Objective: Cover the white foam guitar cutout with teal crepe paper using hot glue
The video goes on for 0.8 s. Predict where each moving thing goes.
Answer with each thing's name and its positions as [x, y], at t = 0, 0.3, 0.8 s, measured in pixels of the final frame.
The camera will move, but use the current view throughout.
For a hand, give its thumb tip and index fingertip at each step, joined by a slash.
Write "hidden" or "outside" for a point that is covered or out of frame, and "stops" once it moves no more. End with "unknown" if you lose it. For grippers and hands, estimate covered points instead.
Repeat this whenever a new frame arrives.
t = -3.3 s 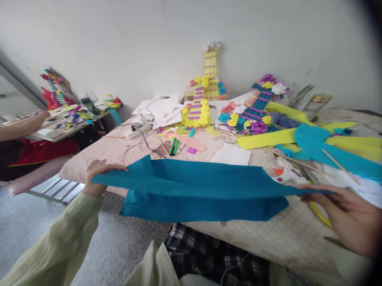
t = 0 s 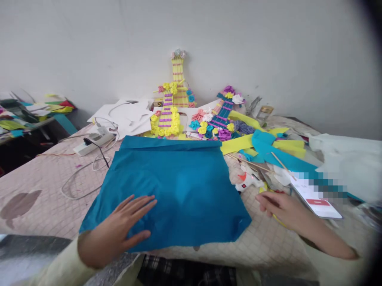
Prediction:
white hot glue gun: [247, 180] [247, 180] [255, 180]
left hand: [147, 234]/[160, 202] [173, 256]/[184, 222] [223, 231]/[234, 215]

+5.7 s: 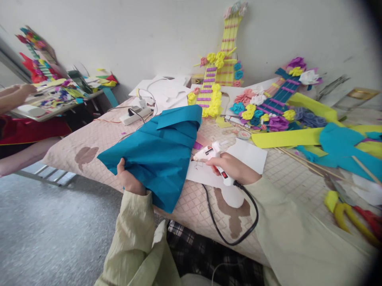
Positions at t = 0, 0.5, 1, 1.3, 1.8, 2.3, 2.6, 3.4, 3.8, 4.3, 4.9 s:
white hot glue gun: [214, 153] [216, 154] [224, 156] [229, 157] [241, 159] [250, 162] [255, 163] [256, 159] [255, 162] [254, 161] [255, 157]
right hand: [207, 163]/[215, 172] [210, 163]/[221, 174] [219, 165]/[230, 178] [224, 167]/[235, 178] [234, 170]/[246, 181] [243, 172]/[255, 183] [246, 172]/[259, 185] [248, 168]/[260, 180] [246, 171]/[258, 185] [246, 171]/[259, 183] [247, 166]/[259, 177]

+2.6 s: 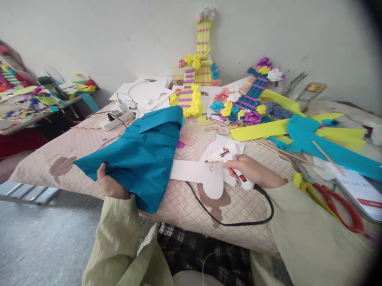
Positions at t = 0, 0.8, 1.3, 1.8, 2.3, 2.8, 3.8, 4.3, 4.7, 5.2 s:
white hot glue gun: [229, 156] [229, 151] [228, 155] [227, 154] [229, 150] [234, 150] [244, 157] [249, 164] [251, 168] [255, 175]
right hand: [222, 165]/[233, 175] [223, 161]/[234, 171] [222, 164]/[232, 176] [221, 164]/[232, 174] [222, 160]/[233, 168] [228, 159]/[238, 169] [236, 166]/[248, 177] [240, 173]/[253, 185] [243, 177]/[255, 189] [246, 184]/[259, 196]

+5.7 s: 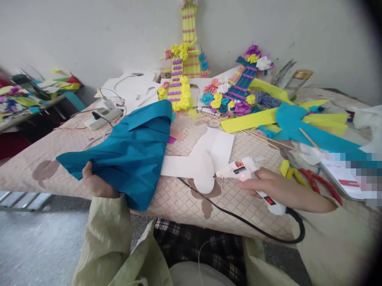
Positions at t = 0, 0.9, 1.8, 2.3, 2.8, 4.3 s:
white hot glue gun: [244, 171] [219, 171] [217, 174] [221, 180] [225, 185] [243, 175]
right hand: [238, 182]/[254, 192] [214, 185]/[226, 195] [214, 188]/[226, 195] [218, 193]/[230, 201] [223, 199]/[232, 207] [237, 187]/[254, 200]

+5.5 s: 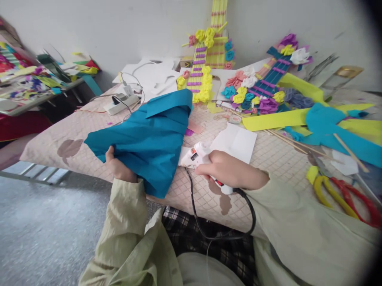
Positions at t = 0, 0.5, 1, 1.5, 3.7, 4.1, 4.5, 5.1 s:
teal crepe paper sheet: [149, 141] [150, 141] [150, 140] [148, 139] [150, 138] [202, 147] [217, 159] [208, 157]
white hot glue gun: [199, 157] [190, 155] [198, 158] [216, 160] [309, 193] stops
left hand: [114, 145]/[118, 137] [114, 146]/[118, 140] [114, 146]/[116, 139] [114, 145]/[117, 137] [139, 132]/[136, 121] [247, 191]/[267, 170] [280, 231]/[286, 198] [174, 160]/[179, 146]
right hand: [197, 170]/[209, 178] [189, 166]/[201, 171] [196, 169]/[208, 174] [213, 173]/[226, 181] [276, 150]/[254, 152] [302, 52]/[253, 99] [270, 122]/[273, 117] [292, 135]/[294, 134]

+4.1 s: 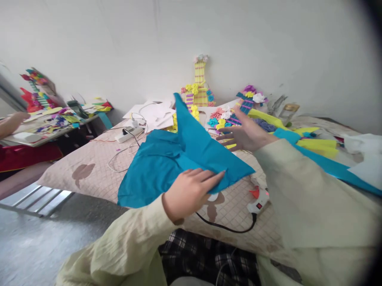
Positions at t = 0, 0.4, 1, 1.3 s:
teal crepe paper sheet: [179, 159] [192, 168] stops
left hand: [214, 189]/[225, 174] [240, 218]/[245, 196] [170, 177]/[174, 165] [169, 179]/[174, 165]
right hand: [232, 110]/[218, 131] [233, 145]/[236, 141] [257, 153]/[260, 152] [299, 180]/[300, 184]

